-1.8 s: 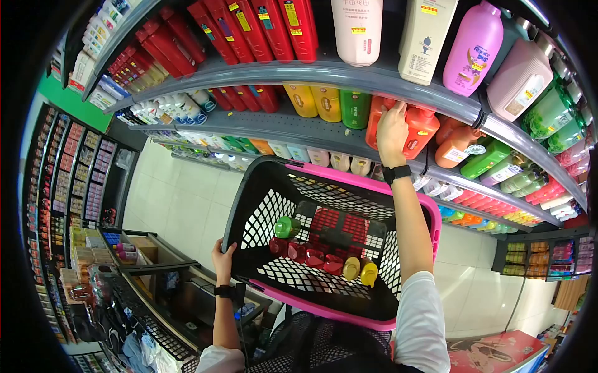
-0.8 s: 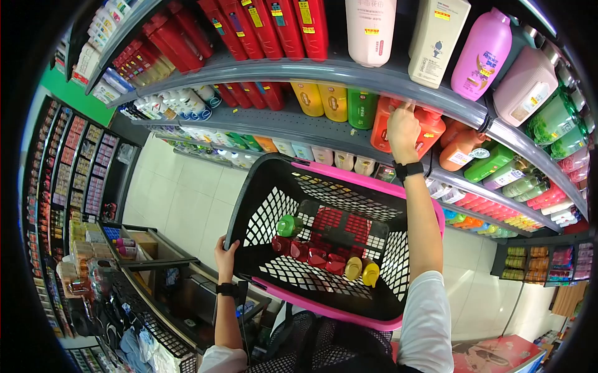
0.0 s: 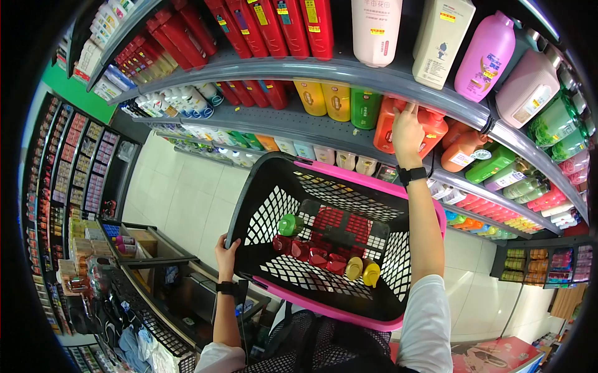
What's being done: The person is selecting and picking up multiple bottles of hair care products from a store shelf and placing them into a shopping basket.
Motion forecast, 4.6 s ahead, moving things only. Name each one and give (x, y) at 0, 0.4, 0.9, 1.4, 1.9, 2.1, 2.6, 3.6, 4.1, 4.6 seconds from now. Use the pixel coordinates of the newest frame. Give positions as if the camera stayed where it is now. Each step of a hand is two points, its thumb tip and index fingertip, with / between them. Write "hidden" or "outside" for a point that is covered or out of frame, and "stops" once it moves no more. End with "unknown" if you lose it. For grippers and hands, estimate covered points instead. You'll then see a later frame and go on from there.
green pump bottle: (291, 225) (291, 225) (291, 225) (291, 225) (291, 225) (291, 225) (291, 225) (297, 217) (309, 224) (307, 215)
black and pink shopping basket: (336, 239) (338, 240) (337, 240) (335, 246) (337, 247) (338, 245) (334, 240) (335, 225) stops
left hand: (238, 237)/(232, 233) (240, 237)/(234, 232) (239, 238)/(233, 234) (238, 242)/(232, 238) (239, 243)/(233, 238) (239, 241)/(234, 236) (232, 226)/(224, 211) (298, 220)/(294, 210) (306, 226)/(313, 215) (305, 219)/(301, 206)
right hand: (395, 106)/(414, 99) (398, 106)/(416, 100) (394, 117)/(411, 104) (445, 235)/(469, 236) (435, 367)/outside (461, 280)/(489, 294) (423, 255)/(447, 229) (427, 241)/(443, 235) stops

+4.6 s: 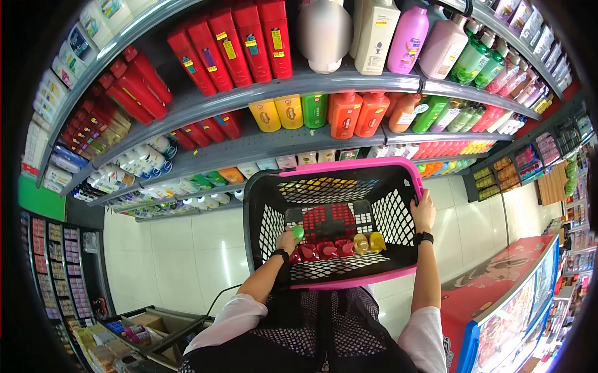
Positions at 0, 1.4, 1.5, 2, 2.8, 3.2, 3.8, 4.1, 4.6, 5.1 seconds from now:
green pump bottle: (297, 232) (305, 226) (304, 227) (303, 225) (322, 209) (309, 152) (313, 126) (315, 119) (325, 118) (319, 119)
left hand: (298, 236)/(288, 227) (311, 230)/(303, 216) (312, 231)/(301, 214) (309, 223)/(301, 217) (302, 212)/(299, 196) (290, 156)/(283, 139) (311, 119)/(301, 113) (314, 103)/(306, 112) (329, 99)/(314, 111) (318, 112)/(301, 101)

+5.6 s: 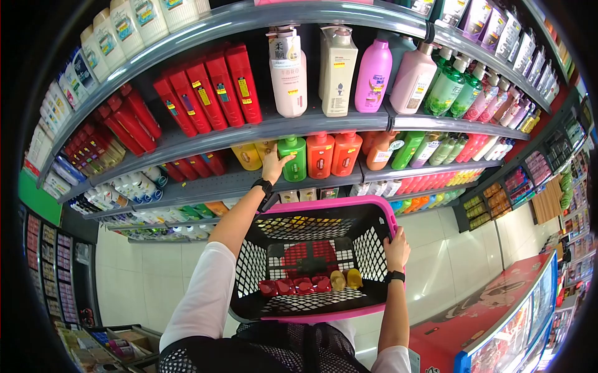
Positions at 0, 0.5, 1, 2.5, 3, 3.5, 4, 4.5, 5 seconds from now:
bright yellow pump bottle: (354, 278) (354, 278) (354, 278) (350, 278) (350, 268) (343, 261) (334, 263) (340, 253) (335, 249)
black and pink shopping basket: (312, 259) (313, 258) (310, 257) (319, 251) (321, 261) (323, 259) (323, 258) (330, 251) (324, 249)
left hand: (291, 153)/(281, 142) (293, 152)/(282, 141) (291, 161)/(279, 155) (347, 283)/(350, 288) (351, 267)/(347, 258) (340, 265)/(343, 256) (330, 269)/(325, 253) (336, 255)/(333, 241) (338, 257)/(333, 239)

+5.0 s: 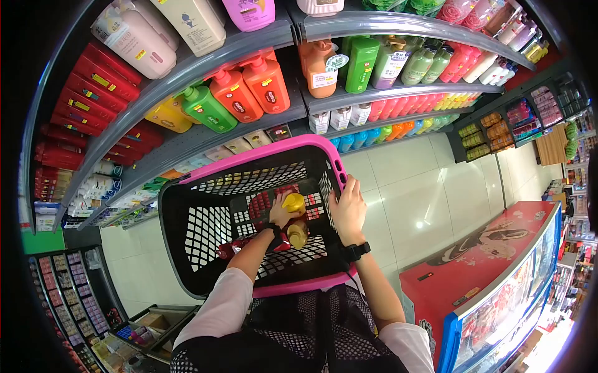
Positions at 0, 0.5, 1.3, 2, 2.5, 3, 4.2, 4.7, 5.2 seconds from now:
bright yellow pump bottle: (293, 203) (286, 216) (152, 234) (165, 150) (179, 131) (183, 129) (195, 128) stops
black and pink shopping basket: (257, 217) (261, 225) (264, 224) (265, 219) (266, 215) (265, 215) (267, 212) (269, 220) (262, 227)
left hand: (299, 212)/(292, 191) (287, 222)/(284, 204) (172, 246)/(148, 224) (180, 152)/(165, 134) (189, 131)/(174, 114) (189, 122)/(176, 102) (194, 137)/(185, 123) (180, 246)/(163, 226) (197, 265)/(187, 255)

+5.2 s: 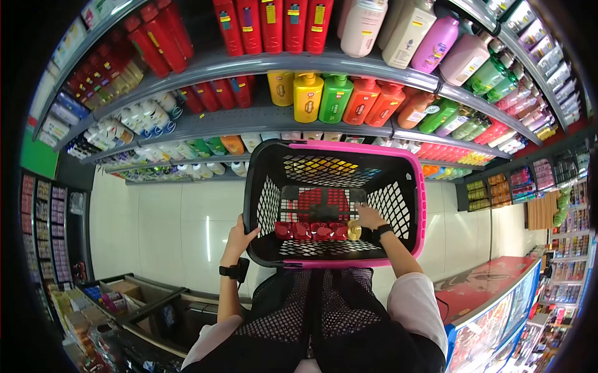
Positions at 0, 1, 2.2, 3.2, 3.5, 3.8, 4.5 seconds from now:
gold pump bottle: (354, 230) (362, 225) (254, 254) (230, 194) (225, 134) (255, 104) (290, 82)
black and pink shopping basket: (332, 205) (330, 207) (330, 200) (330, 200) (339, 199) (334, 194) (339, 184)
left hand: (258, 226)/(245, 214) (255, 227)/(245, 221) (260, 275)/(259, 230) (242, 209)/(233, 187) (234, 138)/(227, 118) (258, 107)/(261, 88) (293, 93)/(291, 77)
right hand: (352, 223)/(356, 205) (360, 218)/(364, 212) (264, 281)/(259, 226) (255, 228)/(278, 190) (257, 244)/(268, 216) (250, 238)/(267, 218) (257, 222)/(277, 208)

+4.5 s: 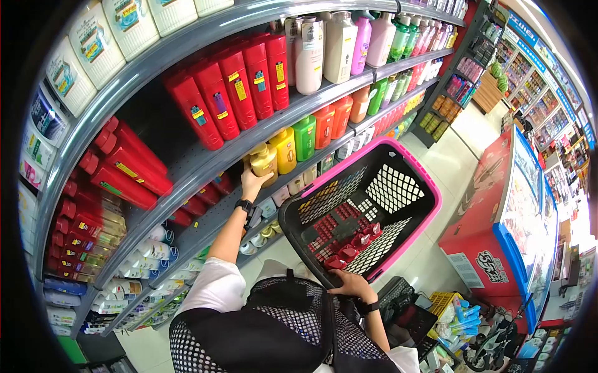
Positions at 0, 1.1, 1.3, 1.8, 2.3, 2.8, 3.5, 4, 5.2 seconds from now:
black and pink shopping basket: (358, 214) (359, 217) (358, 217) (359, 212) (358, 212) (358, 213) (359, 206) (361, 206) (364, 203)
left hand: (273, 171)/(259, 158) (270, 171)/(254, 158) (256, 169)/(241, 164) (288, 138)/(274, 126) (284, 129)/(275, 126) (286, 128)/(280, 126) (285, 146)/(284, 133) (268, 176)/(254, 166) (284, 196)/(284, 192)
right hand: (328, 291)/(332, 269) (330, 291)/(330, 270) (329, 291)/(330, 270) (330, 288)/(331, 266) (331, 288)/(329, 267) (331, 289)/(330, 267) (329, 283)/(331, 262) (331, 284)/(332, 262) (332, 277)/(334, 257)

